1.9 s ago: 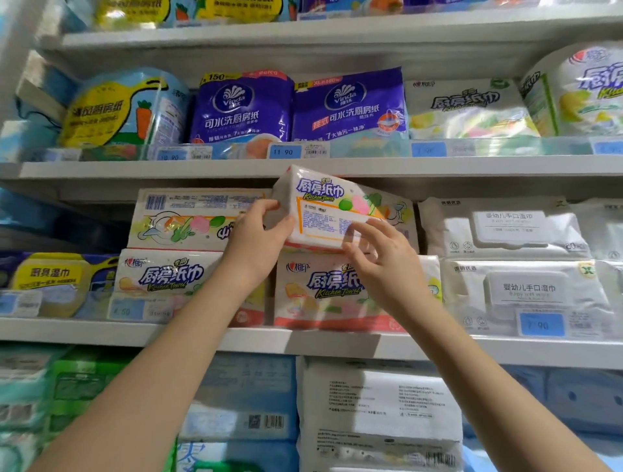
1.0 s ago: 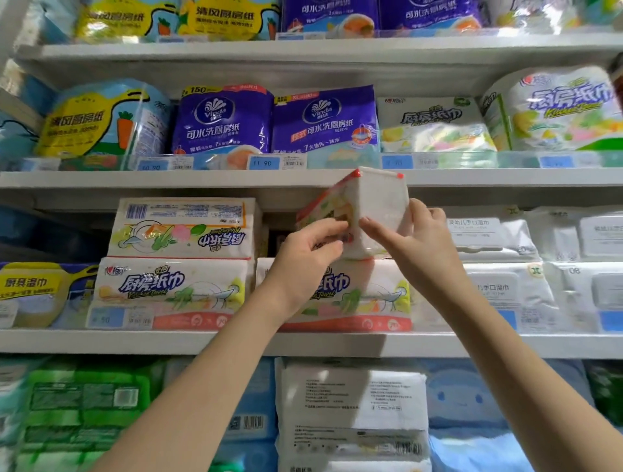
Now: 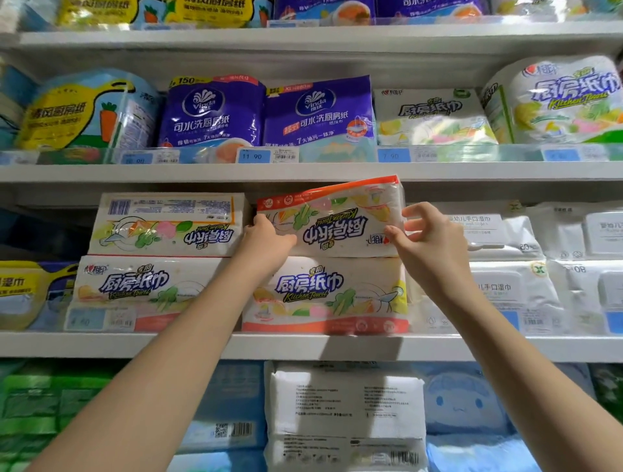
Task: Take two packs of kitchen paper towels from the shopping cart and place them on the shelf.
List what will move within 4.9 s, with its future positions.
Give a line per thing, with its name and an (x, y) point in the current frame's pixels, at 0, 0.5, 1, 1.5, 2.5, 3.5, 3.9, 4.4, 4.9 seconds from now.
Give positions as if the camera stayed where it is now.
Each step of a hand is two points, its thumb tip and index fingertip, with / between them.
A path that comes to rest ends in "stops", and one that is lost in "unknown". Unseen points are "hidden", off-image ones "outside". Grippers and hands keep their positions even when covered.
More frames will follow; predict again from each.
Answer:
white kitchen paper towel pack with orange stripe: (331, 220) (332, 214) (323, 217) (317, 219) (322, 213) (335, 171) (321, 143) (335, 168) (326, 205)
left hand: (293, 234)/(267, 217) (290, 221)/(266, 204) (281, 238)/(260, 214) (276, 239)/(256, 215) (289, 212)/(266, 167) (338, 156)/(328, 126) (310, 128)/(286, 118) (301, 193)/(294, 192) (272, 215)/(235, 197)
right hand: (386, 223)/(397, 215) (397, 215)/(405, 222) (390, 219)/(397, 227) (382, 238)/(384, 233) (396, 222)/(392, 220) (414, 124)/(432, 143) (341, 169)/(347, 143) (363, 157)/(356, 133) (337, 177)/(325, 169)

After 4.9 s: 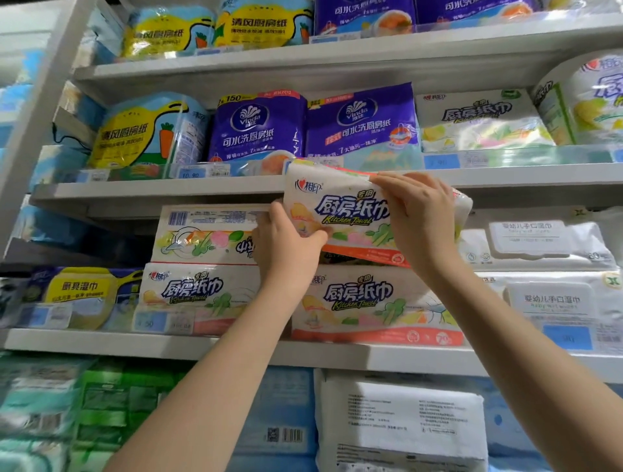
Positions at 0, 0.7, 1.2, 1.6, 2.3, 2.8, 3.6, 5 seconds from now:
white kitchen paper towel pack with orange stripe: (375, 214) (370, 226) (367, 230) stops
white kitchen paper towel pack with orange stripe: (220, 234) (220, 234) (220, 234) (220, 234) (220, 234) (220, 235) (211, 234) (179, 233)
left hand: (321, 225)/(285, 208) (317, 233)/(300, 232) (315, 240)/(298, 243) (315, 243)/(299, 245) (228, 234)/(221, 222) (182, 228)/(171, 222) (185, 227)/(174, 199) (139, 243)/(124, 230)
right hand: (387, 186)/(374, 178) (396, 226)/(413, 211) (389, 255)/(406, 227) (395, 256)/(410, 231) (316, 268)/(322, 251) (252, 248)/(264, 233) (259, 235)/(273, 215) (252, 218)/(271, 242)

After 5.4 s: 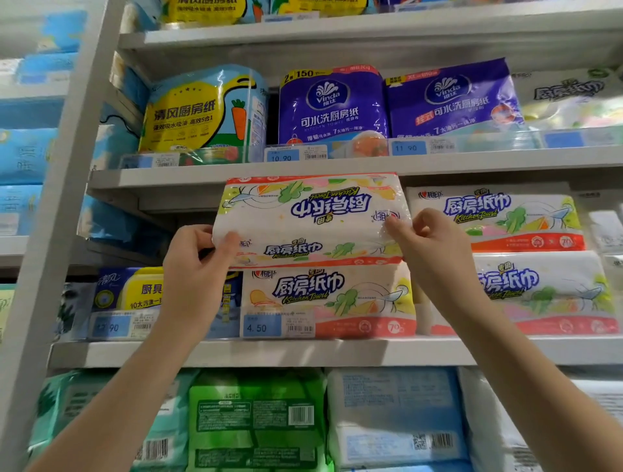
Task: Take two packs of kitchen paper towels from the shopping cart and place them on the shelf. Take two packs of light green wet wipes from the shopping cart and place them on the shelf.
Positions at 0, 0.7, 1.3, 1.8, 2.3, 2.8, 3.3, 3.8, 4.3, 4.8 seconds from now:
white kitchen paper towel pack with orange stripe: (311, 220) (301, 205) (268, 201) (254, 260) (234, 194) (302, 196) (313, 218) (323, 222) (326, 223) (332, 224)
left hand: (237, 232)/(226, 238) (236, 211)/(208, 178) (205, 259)/(175, 273) (222, 212)/(229, 127) (156, 152)/(119, 143) (223, 190)/(225, 200) (243, 211)/(233, 221) (271, 227)/(257, 223) (271, 234)/(257, 227) (253, 259)/(255, 246)
right hand: (388, 210)/(407, 236) (374, 211)/(390, 217) (301, 141)/(346, 122) (223, 193)/(245, 110) (307, 206)/(347, 184) (358, 198)/(387, 175) (370, 229)/(392, 201) (362, 235)/(378, 214) (361, 244)/(373, 224) (357, 282)/(357, 279)

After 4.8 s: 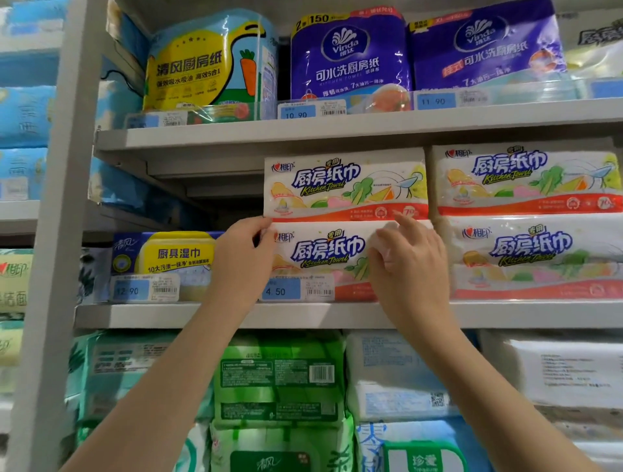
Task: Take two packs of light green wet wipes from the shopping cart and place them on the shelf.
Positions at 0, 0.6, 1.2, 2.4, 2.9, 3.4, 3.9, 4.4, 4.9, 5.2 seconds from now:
teal and white wet wipes pack: (136, 372) (136, 372) (118, 384) (105, 408) (101, 426) (70, 471) outside outside (82, 462) (97, 416)
left hand: (269, 223)/(270, 211) (143, 434)/(156, 409) (150, 408)/(146, 350) (152, 415)/(177, 330) (125, 446)/(160, 360) (127, 448)/(99, 393) outside/(110, 469) outside/(84, 400) (134, 460)/(110, 369) (125, 433)/(102, 361)
right hand: (377, 247)/(376, 244) (257, 417)/(257, 404) (189, 390)/(191, 360) (161, 408)/(187, 358) (117, 454)/(190, 357) (168, 413)/(198, 406) (196, 436)/(187, 450) (147, 438)/(168, 404) (115, 435)/(141, 369) (150, 410)/(194, 342)

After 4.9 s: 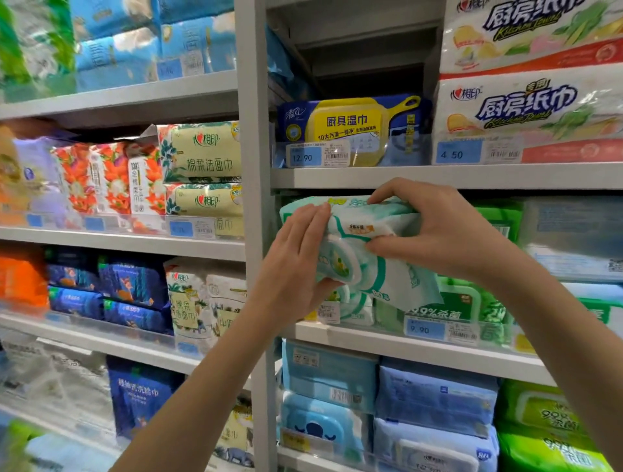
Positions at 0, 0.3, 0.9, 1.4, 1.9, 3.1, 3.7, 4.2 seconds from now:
teal and white wet wipes pack: (355, 251) (340, 232) (326, 236) (328, 231) (326, 230) stops
light green wet wipes pack: (492, 226) (492, 226) (447, 238) (456, 238) (450, 236) stops
left hand: (351, 272)/(328, 207) (326, 261)/(312, 204) (297, 253)/(300, 202) (296, 244)/(304, 199) (299, 244)/(305, 201) (322, 247)/(320, 211) (351, 248)/(340, 222) (410, 233)/(380, 199)
right hand: (368, 240)/(366, 201) (382, 230)/(388, 192) (404, 277)/(405, 205) (412, 269)/(419, 210) (386, 268)/(389, 233) (379, 257)/(374, 224) (390, 256)/(391, 229) (485, 232)/(524, 200)

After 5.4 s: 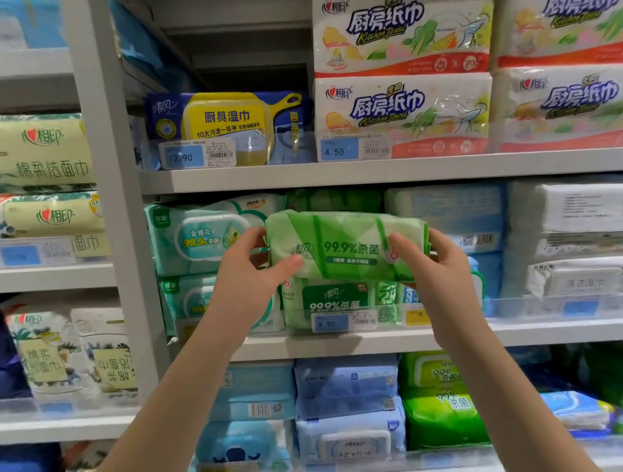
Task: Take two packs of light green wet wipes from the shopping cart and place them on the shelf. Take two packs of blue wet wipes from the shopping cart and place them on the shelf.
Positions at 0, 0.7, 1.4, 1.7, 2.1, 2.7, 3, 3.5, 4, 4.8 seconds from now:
light green wet wipes pack: (347, 246) (347, 227) (341, 231) (340, 233) (342, 231) (342, 230) (341, 229) (339, 227) stops
left hand: (301, 256)/(290, 235) (313, 258)/(295, 249) (308, 257)/(284, 244) (310, 262)/(281, 252) (308, 257)/(278, 245) (226, 257)/(236, 219) (222, 253)/(235, 218) (222, 259)/(233, 219) (223, 260)/(234, 221) (261, 269)/(253, 235)
right hand: (389, 238)/(385, 234) (389, 244)/(403, 227) (369, 258)/(389, 242) (362, 255)/(384, 222) (359, 253)/(392, 207) (329, 261)/(324, 211) (329, 261)/(328, 205) (329, 259)/(332, 207) (315, 262)/(329, 210) (308, 263)/(319, 218)

